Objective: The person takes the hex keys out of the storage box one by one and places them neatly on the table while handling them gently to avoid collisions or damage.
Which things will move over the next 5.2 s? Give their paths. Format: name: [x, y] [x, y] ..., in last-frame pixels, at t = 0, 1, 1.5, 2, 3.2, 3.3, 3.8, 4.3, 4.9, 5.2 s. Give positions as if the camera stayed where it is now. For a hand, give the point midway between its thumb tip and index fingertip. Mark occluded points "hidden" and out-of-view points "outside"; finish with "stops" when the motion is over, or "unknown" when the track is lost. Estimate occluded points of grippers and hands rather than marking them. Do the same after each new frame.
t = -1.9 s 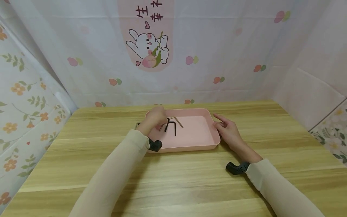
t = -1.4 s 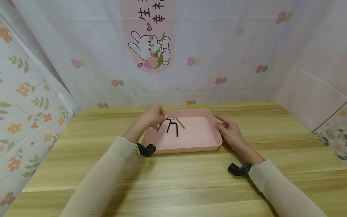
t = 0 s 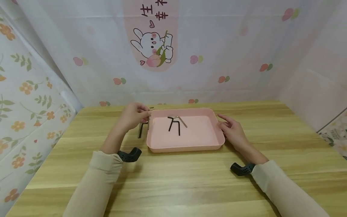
silver hex key: [149, 119] [137, 121] [137, 124] [136, 126] [138, 128] [138, 128] [137, 130] [139, 126] stops
left hand: [152, 113] [141, 113] [141, 117] [140, 121] [141, 122] [141, 122] [141, 122] [148, 114] [164, 114] [165, 115]

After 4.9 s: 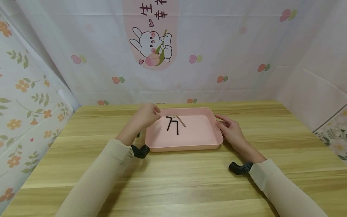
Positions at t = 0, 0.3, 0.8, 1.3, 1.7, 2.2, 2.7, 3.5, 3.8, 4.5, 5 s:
black hex key: [170, 123] [170, 123] [170, 123] [169, 124] [167, 124] [166, 124] [166, 124] [167, 119] [161, 117] [148, 114] [139, 114]
left hand: [162, 114] [163, 114] [168, 119] [170, 123] [167, 122] [168, 120] [168, 121] [171, 118] [165, 113] [151, 110] [142, 107]

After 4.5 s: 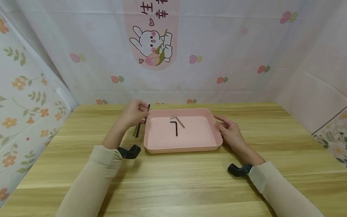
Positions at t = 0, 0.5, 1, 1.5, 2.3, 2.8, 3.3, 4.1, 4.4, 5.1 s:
black hex key: [147, 115] [138, 114] [136, 115] [133, 121] [135, 125] [135, 126] [135, 126] hidden hidden hidden
left hand: [150, 111] [141, 107] [139, 110] [137, 117] [137, 121] [136, 122] [137, 120] [160, 117] [171, 117] [173, 123]

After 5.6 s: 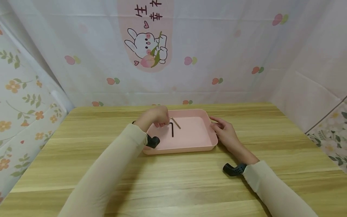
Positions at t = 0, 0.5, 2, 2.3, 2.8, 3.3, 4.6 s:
black hex key: [172, 128] [171, 126] [165, 127] [164, 127] [159, 123] [153, 119] [141, 116]
left hand: [168, 123] [169, 123] [168, 125] [168, 127] [162, 122] [156, 117] [145, 111]

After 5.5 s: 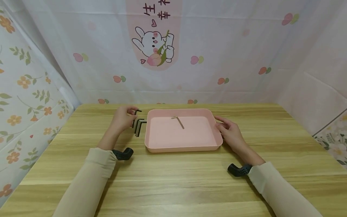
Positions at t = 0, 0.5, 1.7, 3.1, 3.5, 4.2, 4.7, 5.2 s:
left hand: [139, 113] [138, 117] [139, 120] [166, 115] [177, 117] [180, 121] stops

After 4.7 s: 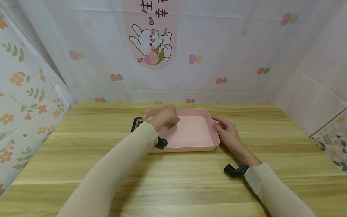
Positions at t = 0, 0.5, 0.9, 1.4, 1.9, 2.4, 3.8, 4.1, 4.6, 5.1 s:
silver hex key: [174, 124] [174, 125] [173, 125] [175, 121] [167, 116] [151, 115] [130, 118] [129, 122] [130, 123] [131, 124]
left hand: [176, 123] [175, 122] [177, 122] [178, 122] [172, 114] [155, 112] [133, 113] [132, 117] stops

